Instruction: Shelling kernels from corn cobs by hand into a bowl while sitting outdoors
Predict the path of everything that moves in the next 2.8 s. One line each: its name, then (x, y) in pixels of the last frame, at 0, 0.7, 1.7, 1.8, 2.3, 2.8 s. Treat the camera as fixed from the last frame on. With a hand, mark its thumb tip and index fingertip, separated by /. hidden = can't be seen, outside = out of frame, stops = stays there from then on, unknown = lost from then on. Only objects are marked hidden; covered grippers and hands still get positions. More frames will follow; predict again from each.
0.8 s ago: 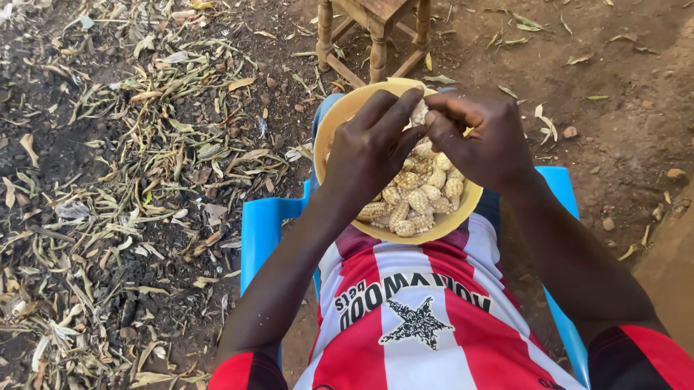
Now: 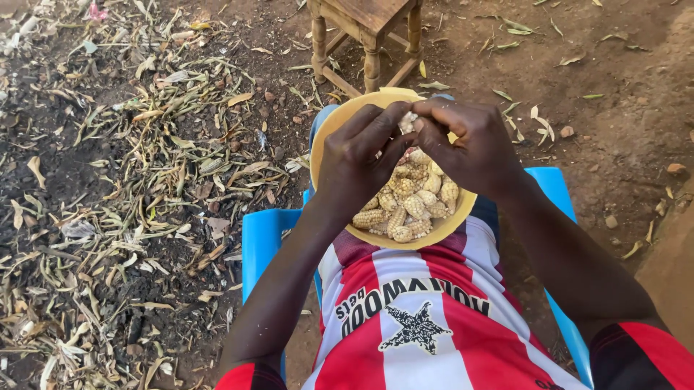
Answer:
left hand: (413, 133)/(409, 106) (411, 134)/(412, 107) (396, 114)/(401, 95) (388, 111)/(395, 94) (397, 116)/(404, 107) (403, 127)/(411, 117)
right hand: (419, 116)/(405, 110) (427, 117)/(413, 110) (429, 115)/(407, 109) (430, 109)/(408, 101) (416, 119)/(409, 127) (428, 122)/(420, 127)

